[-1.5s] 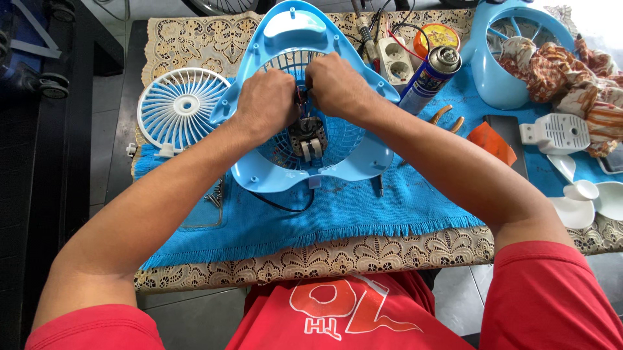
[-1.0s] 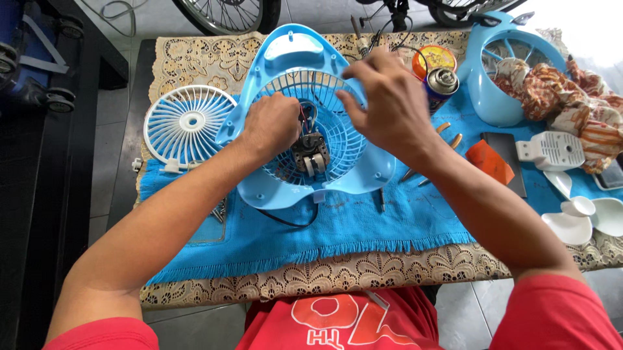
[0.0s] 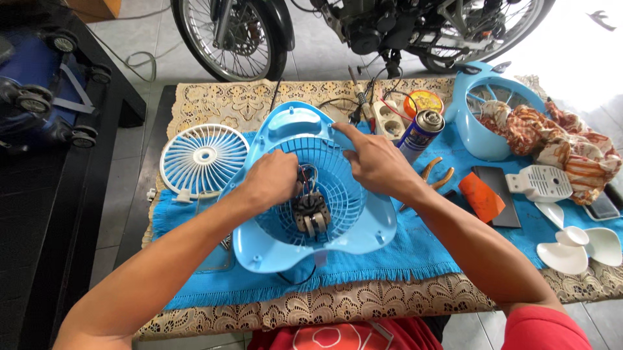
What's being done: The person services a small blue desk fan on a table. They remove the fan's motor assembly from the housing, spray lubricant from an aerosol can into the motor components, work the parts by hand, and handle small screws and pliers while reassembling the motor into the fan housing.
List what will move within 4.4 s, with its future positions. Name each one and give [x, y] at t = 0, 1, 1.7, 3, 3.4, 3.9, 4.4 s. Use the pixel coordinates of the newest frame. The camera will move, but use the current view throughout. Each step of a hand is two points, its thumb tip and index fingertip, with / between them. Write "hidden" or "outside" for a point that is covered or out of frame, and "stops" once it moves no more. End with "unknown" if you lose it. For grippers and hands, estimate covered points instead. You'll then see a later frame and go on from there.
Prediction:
blue fan housing with motor: [309, 191] [309, 201] [312, 194] [313, 168] stops
clear phone case holding screws: [220, 255] [220, 255] [220, 255] [156, 237] [156, 231] [148, 226] [146, 230]
left hand: [295, 188]/[289, 178] [300, 191]/[292, 185] [242, 194]/[236, 194] [186, 249]/[185, 234] [190, 248]/[182, 231] [173, 242]/[169, 228] [169, 247]/[165, 234]
right hand: [346, 154]/[336, 123] [337, 171]/[322, 169] [357, 166]/[352, 144] [198, 218]/[190, 213] [213, 214]/[202, 227] [206, 208]/[195, 230] [205, 211]/[196, 232]

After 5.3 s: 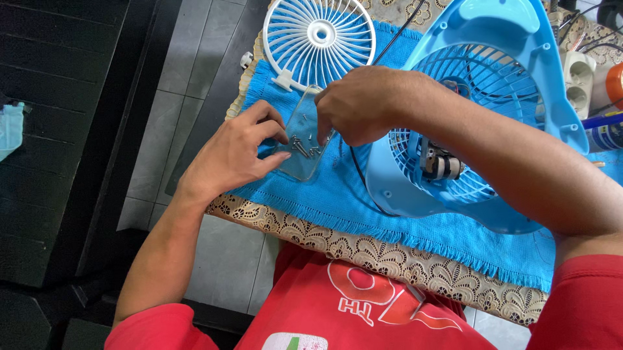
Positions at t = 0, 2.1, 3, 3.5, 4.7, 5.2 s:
blue fan housing with motor: [471, 115] hidden [477, 80] stops
clear phone case holding screws: [305, 137] [346, 144] [375, 177] [402, 205] [371, 189] [378, 193]
left hand: [286, 158]/[282, 144] [355, 107]/[349, 92] [354, 189]/[336, 170] [385, 196]/[387, 177] [344, 183]/[348, 153] [355, 188]/[359, 163]

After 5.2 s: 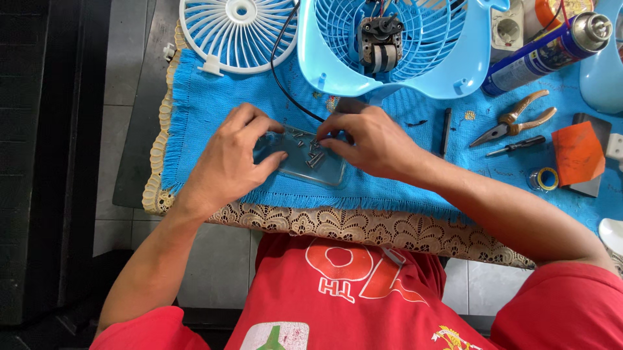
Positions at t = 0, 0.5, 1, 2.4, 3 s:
clear phone case holding screws: [302, 157] [298, 156] [301, 156] [307, 158] [320, 165]
small metal screw: hidden hidden hidden [314, 145] [362, 122]
left hand: [281, 157]/[278, 130] [282, 161]/[277, 136] [283, 165]/[277, 145] [293, 168]/[290, 151] [331, 151]/[339, 123]
right hand: [326, 146]/[321, 137] [322, 153]/[321, 145] [330, 151]/[323, 144] [321, 145]/[314, 139] [372, 121]/[365, 129]

